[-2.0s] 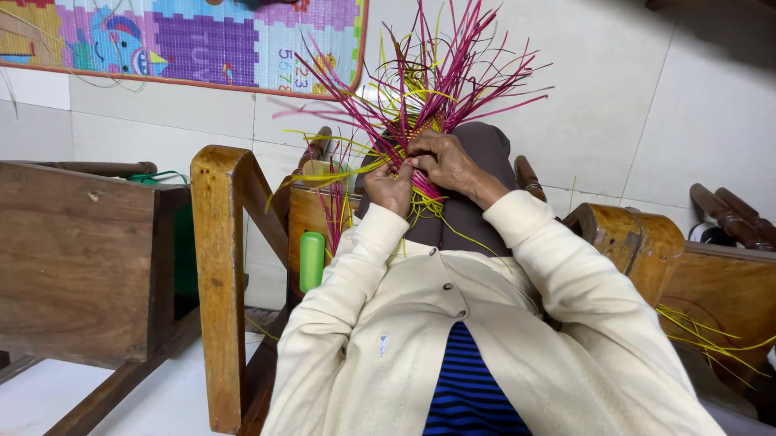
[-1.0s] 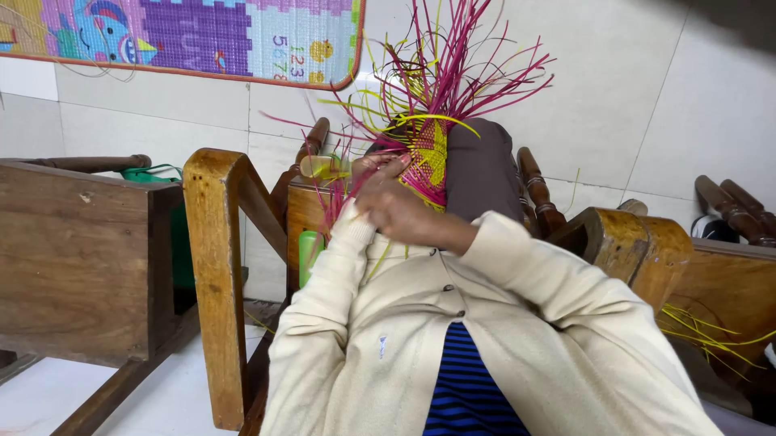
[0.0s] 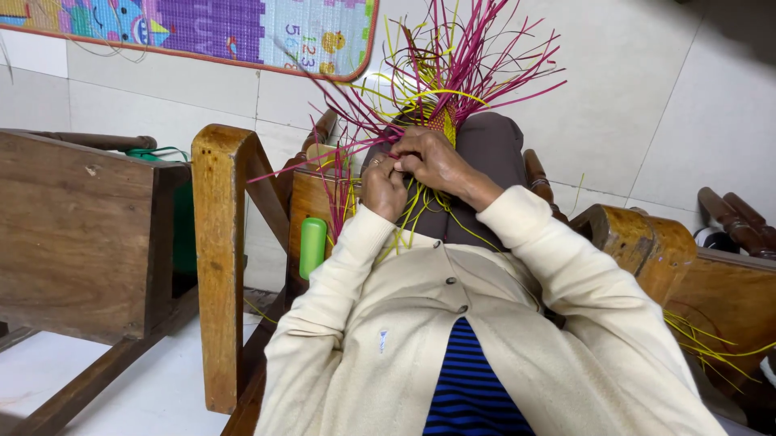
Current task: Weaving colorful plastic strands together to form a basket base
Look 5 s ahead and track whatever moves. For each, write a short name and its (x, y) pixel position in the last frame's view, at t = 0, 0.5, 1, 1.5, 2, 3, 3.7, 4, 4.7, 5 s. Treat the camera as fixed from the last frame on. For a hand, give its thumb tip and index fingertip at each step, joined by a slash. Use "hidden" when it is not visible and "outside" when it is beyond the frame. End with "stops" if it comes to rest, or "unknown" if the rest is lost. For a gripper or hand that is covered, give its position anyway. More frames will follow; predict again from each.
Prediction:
left hand: (397, 165)/(403, 166) (409, 167)/(413, 165) (404, 167)/(410, 162) (401, 165)/(408, 162) (401, 167)/(411, 163) (409, 166)/(409, 158) (408, 165)/(409, 165) (414, 160)/(413, 154) (415, 171)/(421, 163) (407, 168)/(412, 162)
right hand: (393, 162)/(391, 158) (417, 185)/(421, 187) (422, 173)/(421, 177) (393, 146)/(394, 141) (417, 179)/(420, 179) (416, 153)/(415, 152) (375, 138)/(371, 144) (414, 149)/(416, 149) (421, 152)/(416, 163) (415, 149)/(421, 160)

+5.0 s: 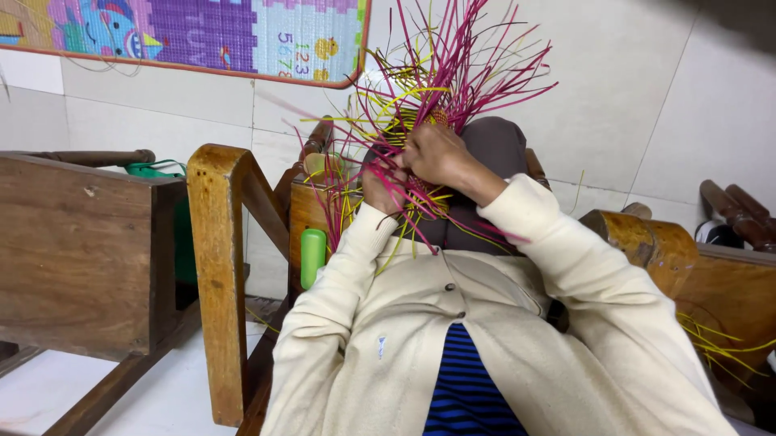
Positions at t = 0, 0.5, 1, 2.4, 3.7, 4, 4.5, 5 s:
left hand: (400, 171)/(404, 165) (402, 170)/(408, 169) (406, 157)/(408, 164) (405, 166)/(411, 170) (385, 149)/(396, 153) (405, 169)/(400, 174) (391, 173)/(400, 172) (391, 170)/(396, 172)
right hand: (406, 152)/(413, 163) (387, 155)/(388, 165) (414, 164)/(411, 170) (410, 174)/(409, 164) (384, 200)/(387, 194) (380, 263)/(353, 239) (424, 165)/(420, 152) (391, 167)/(391, 163)

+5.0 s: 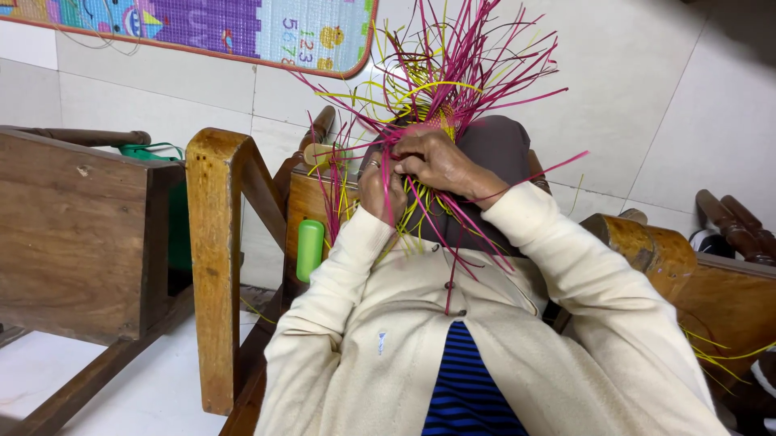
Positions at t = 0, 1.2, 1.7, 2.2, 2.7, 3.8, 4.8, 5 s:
left hand: (394, 166)/(399, 168) (399, 167)/(406, 170) (404, 170)/(410, 170) (395, 161)/(396, 160) (407, 167)/(412, 169) (404, 160)/(409, 162) (409, 165)/(410, 167) (409, 159)/(413, 158)
right hand: (396, 162)/(395, 158) (386, 137)/(389, 145) (403, 168)/(407, 167) (395, 146)/(398, 152) (414, 159)/(413, 162) (385, 125)/(386, 127) (382, 150)/(378, 152) (413, 138)/(407, 138)

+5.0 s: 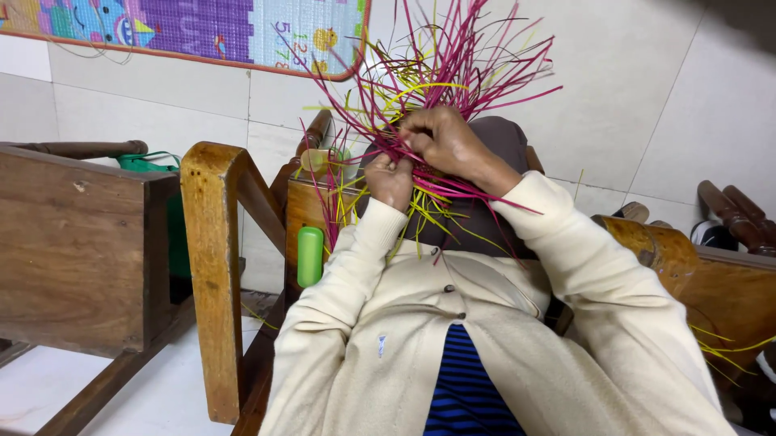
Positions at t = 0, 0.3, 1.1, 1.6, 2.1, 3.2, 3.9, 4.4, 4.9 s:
left hand: (403, 160)/(407, 160) (412, 151)/(412, 151) (419, 155)/(412, 148) (413, 157)/(412, 156) (401, 165)/(386, 165) (400, 167)/(403, 165) (399, 174)/(404, 171) (400, 162)/(401, 162) (409, 166)/(411, 171)
right hand: (405, 142)/(399, 142) (419, 145)/(412, 146) (431, 171)/(426, 177) (423, 157)/(416, 154) (376, 283)/(365, 264) (407, 182)/(409, 184) (391, 153)/(392, 163) (410, 156)/(406, 154) (406, 157)/(404, 157)

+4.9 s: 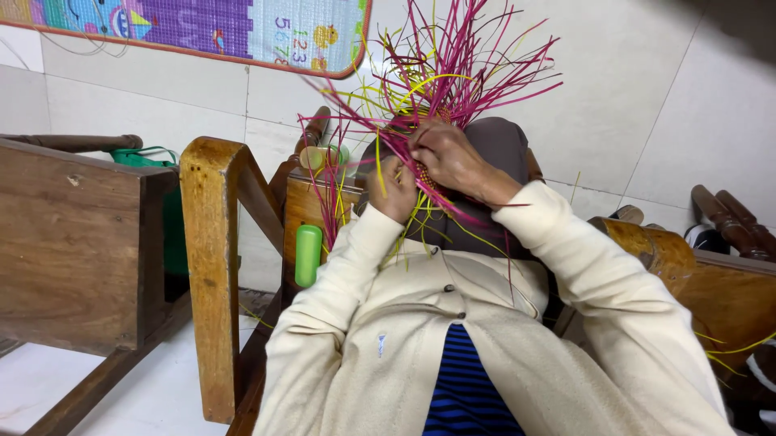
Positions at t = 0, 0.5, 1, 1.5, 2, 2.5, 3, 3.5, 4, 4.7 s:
left hand: (411, 166)/(413, 171) (409, 159)/(407, 159) (408, 157)/(416, 159) (406, 157)/(400, 157) (415, 153)/(417, 158) (408, 153)/(408, 152) (416, 174)/(412, 171) (415, 152)/(418, 149) (410, 156)/(414, 155) (422, 154)/(420, 151)
right hand: (409, 156)/(407, 157) (409, 153)/(409, 158) (428, 164)/(435, 176) (409, 126)/(410, 137) (415, 162)/(417, 158) (406, 148)/(406, 147) (420, 152)/(416, 153) (419, 146)/(421, 152) (434, 182)/(419, 194) (428, 154)/(416, 145)

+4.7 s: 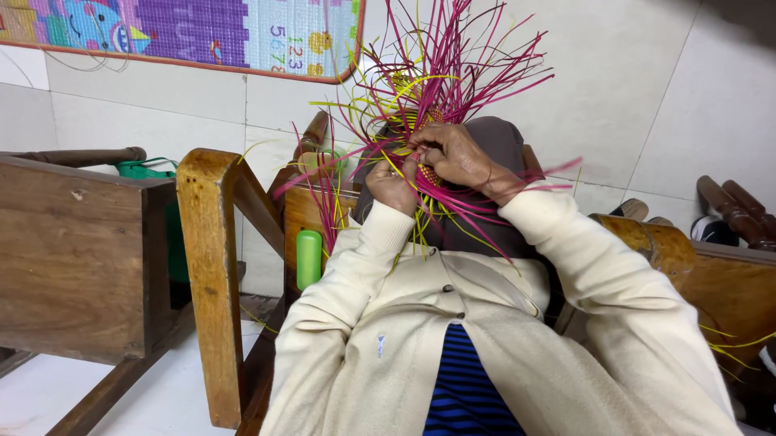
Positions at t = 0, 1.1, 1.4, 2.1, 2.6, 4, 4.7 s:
left hand: (415, 156)/(413, 154) (385, 175)/(393, 177) (385, 170)/(395, 170) (399, 173)/(399, 169) (396, 168)/(397, 171) (407, 163)/(414, 166) (408, 165)/(412, 165)
right hand: (420, 156)/(408, 148) (411, 165)/(404, 161) (392, 165)/(396, 162) (389, 160)/(389, 162) (399, 159)/(401, 154) (412, 157)/(409, 158) (409, 150)/(407, 149)

